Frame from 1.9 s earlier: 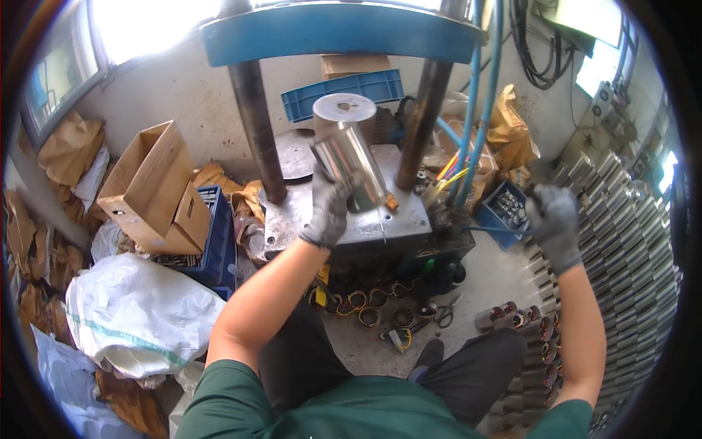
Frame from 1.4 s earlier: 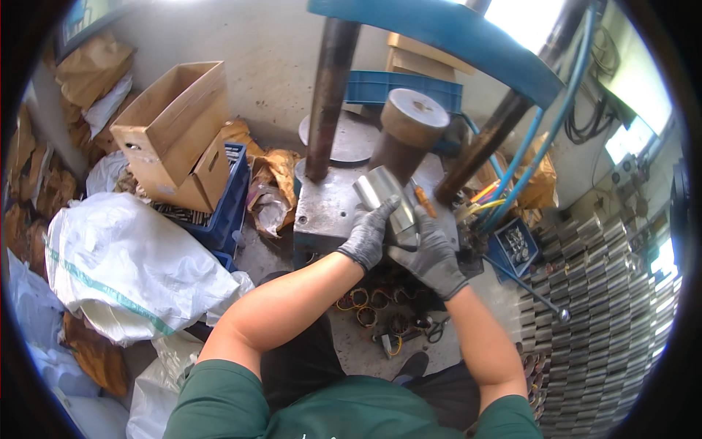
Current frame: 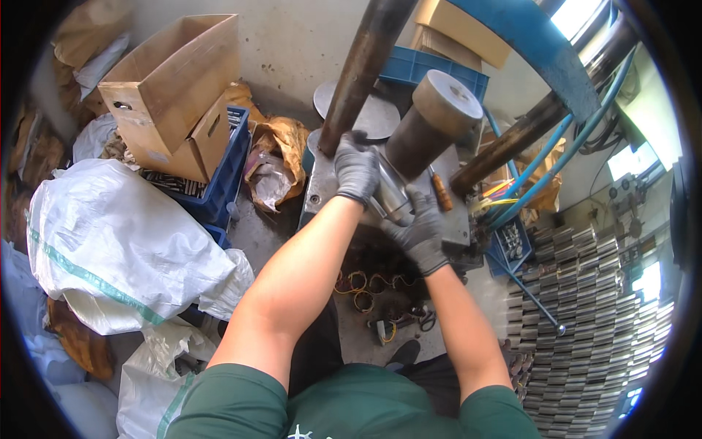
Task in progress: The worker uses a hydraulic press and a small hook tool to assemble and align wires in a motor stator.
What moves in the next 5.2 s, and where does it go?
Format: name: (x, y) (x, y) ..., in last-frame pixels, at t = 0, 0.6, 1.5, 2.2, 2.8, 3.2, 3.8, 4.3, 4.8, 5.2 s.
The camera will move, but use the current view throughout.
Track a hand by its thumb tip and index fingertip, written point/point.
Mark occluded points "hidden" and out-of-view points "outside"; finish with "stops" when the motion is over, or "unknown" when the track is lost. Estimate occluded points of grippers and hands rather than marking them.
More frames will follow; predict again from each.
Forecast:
shiny steel motor housing: (387, 189) (383, 189) (384, 187) (386, 188) (387, 187) (417, 211) (448, 337) (550, 358) (518, 429) (520, 430)
short steel press sleeve: (401, 216) (446, 222) (477, 96) (470, 83) stops
left hand: (373, 147)/(364, 134) (372, 154)/(365, 146) (371, 147)/(363, 149) (373, 147)/(363, 151) (370, 145)/(363, 146) (410, 163)/(408, 158) (413, 343)/(434, 345) (420, 284)/(436, 282) (402, 313)/(416, 307) (387, 311)/(398, 307)
right hand: (384, 224)/(412, 187) (464, 236)/(463, 213) (470, 109)/(500, 103) (464, 91)/(493, 93) (450, 96)/(484, 94) (461, 210)/(465, 196) (402, 323)/(391, 331) (535, 366)/(534, 362) (518, 432)/(515, 432) (520, 437)/(515, 436)

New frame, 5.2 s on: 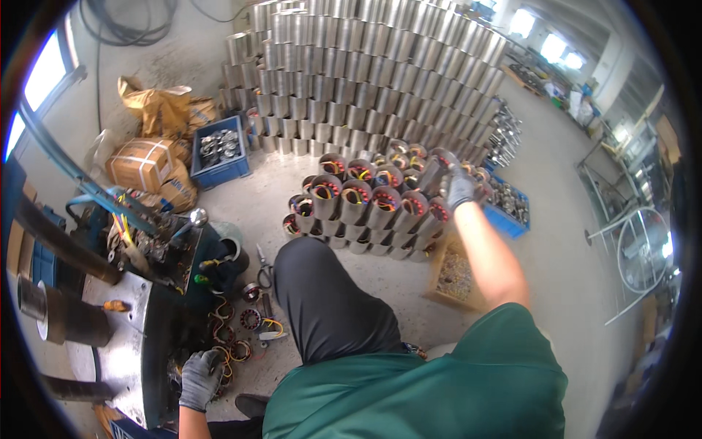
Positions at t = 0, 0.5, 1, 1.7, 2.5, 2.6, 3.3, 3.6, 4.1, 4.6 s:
red-coil stator with colored wires: hidden hidden hidden hidden hidden hidden (216, 385) (212, 377) (166, 343) (161, 311)
left hand: (221, 367)/(217, 355) (228, 377)/(222, 366) (232, 379)/(221, 373) (243, 373)/(227, 370) (238, 367)/(232, 376) (241, 367)/(235, 375) (220, 366)/(223, 374) (208, 361)/(214, 370) (119, 337)/(141, 348) (124, 344)/(116, 325)
right hand: (451, 163)/(448, 170) (234, 298)/(224, 294) (196, 324)/(185, 327) (187, 329)/(184, 326) (196, 326)/(190, 322) (197, 324)/(191, 320) (198, 325)/(191, 319) (197, 329)/(188, 323) (193, 347)/(159, 323) (152, 279)/(151, 315)

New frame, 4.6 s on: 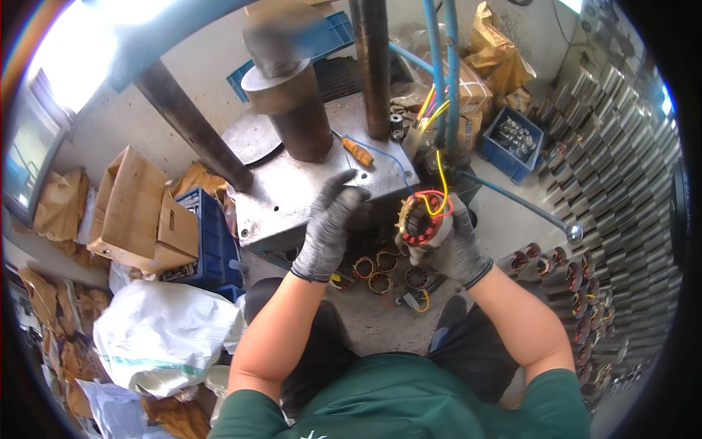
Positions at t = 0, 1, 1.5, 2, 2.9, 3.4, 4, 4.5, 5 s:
red-coil stator with colored wires: (424, 218) (410, 221) (406, 230) (419, 226) (403, 235) (407, 238) (411, 239) (414, 237) (421, 215)
left hand: (359, 198)/(355, 170) (414, 235)/(389, 196) (395, 223)/(392, 203) (410, 249)/(421, 217) (404, 246)/(398, 211) (410, 246)/(405, 212) (408, 239)/(402, 215) (406, 233)/(403, 215) (421, 259)/(396, 190)
right hand: (453, 192)/(408, 208) (433, 210)/(404, 199) (427, 211)/(401, 207) (439, 199)/(409, 207) (409, 254)/(392, 219) (411, 255)/(396, 223) (404, 261)/(397, 221) (398, 263)/(401, 215) (428, 231)/(407, 207)

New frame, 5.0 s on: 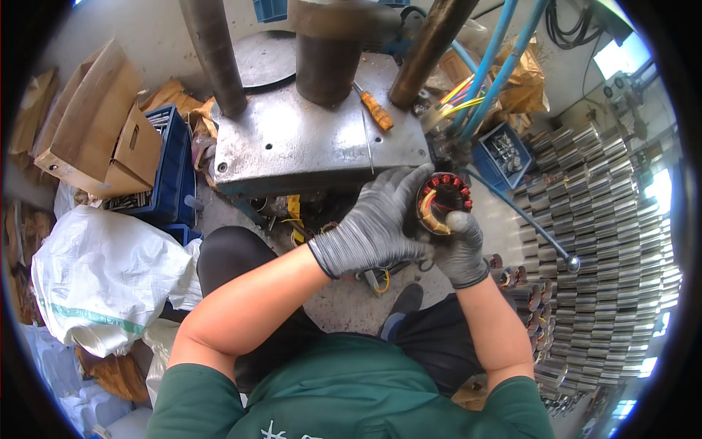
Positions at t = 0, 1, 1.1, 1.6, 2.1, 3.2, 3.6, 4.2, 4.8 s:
red-coil stator with colored wires: (444, 202) (401, 151) (394, 142) (278, 85) (290, 77) (374, 142) (368, 143) (375, 141) (387, 146)
thin metal hook tool: (367, 144) (367, 144) (367, 144) (367, 144) hidden (457, 180) (450, 186) (451, 195) (447, 194)
left hand: (431, 247)/(425, 168) (392, 175)/(390, 114) (389, 169)/(378, 106) (277, 84)/(290, 76) (255, 85)/(312, 71) (321, 131)/(404, 148) (316, 130)/(400, 149) (321, 130)/(396, 144) (344, 127)/(400, 145)
right hand: (452, 221)/(428, 188) (390, 157)/(389, 132) (388, 143)/(385, 126) (388, 166)/(377, 149) (411, 155)/(410, 144) (465, 191)/(474, 170) (443, 183)/(443, 169) (438, 188)/(440, 176) (430, 184)/(433, 170)

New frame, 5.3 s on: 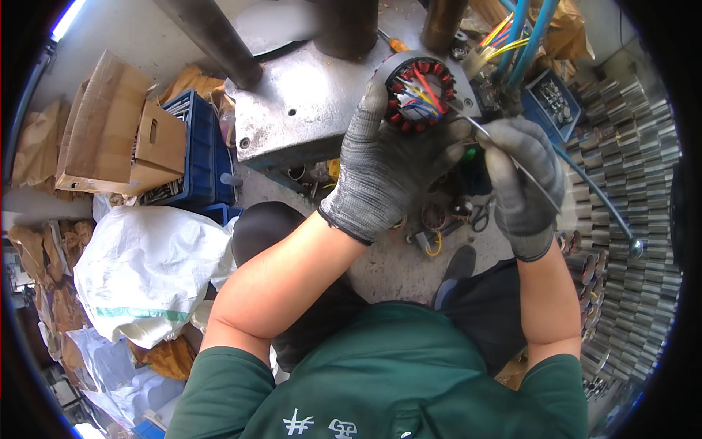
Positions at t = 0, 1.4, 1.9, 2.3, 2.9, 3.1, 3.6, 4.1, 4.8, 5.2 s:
red-coil stator with colored wires: (417, 93) (443, 149) (439, 154) (440, 157) (433, 152) (438, 155) (438, 156) (430, 153) (439, 156) (424, 152)
thin metal hook tool: (506, 154) (511, 180) (519, 182) (510, 183) (519, 170) (518, 175) (529, 192) (520, 165) (510, 187) (465, 162)
left hand: (361, 73)/(435, 86) (466, 203)/(429, 99) (452, 195)/(422, 105) (455, 201)/(426, 108) (451, 196)/(416, 106) (454, 203)/(423, 105) (446, 202)/(426, 107) (446, 199)/(412, 106) (443, 192)/(424, 108) (443, 186)/(407, 115)
right hand: (496, 149)/(494, 131) (488, 177)/(497, 161) (504, 188)/(503, 167) (495, 191)/(494, 169) (508, 173)/(506, 158) (510, 177)/(506, 163) (515, 193)/(515, 178) (506, 178)/(507, 161) (493, 185)/(494, 167) (461, 188)/(465, 165)

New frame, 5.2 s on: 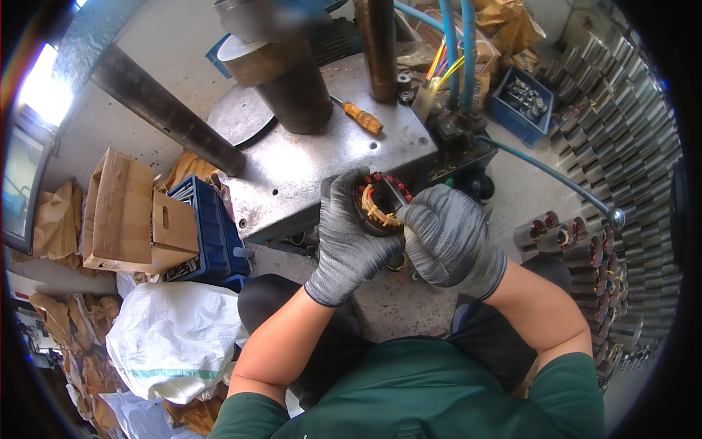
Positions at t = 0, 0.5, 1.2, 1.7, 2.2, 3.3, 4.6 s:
red-coil stator with colored wires: (383, 203) (391, 211) (405, 229) (401, 227) (407, 229) (409, 228) (411, 218)
thin metal hook tool: (408, 206) (476, 161) (484, 219) (484, 219) (478, 214) (475, 231) (471, 181)
left hand: (407, 228)/(362, 175) (413, 253)/(363, 169) (416, 271)/(386, 188) (412, 268)/(384, 187) (416, 258)/(404, 188) (410, 267)/(394, 187) (425, 248)/(392, 174)
right hand: (414, 228)/(409, 208) (479, 179)/(469, 153) (481, 237)/(480, 222) (475, 228)/(470, 217) (464, 218)/(458, 208) (462, 228)/(456, 214) (454, 182)/(445, 166)

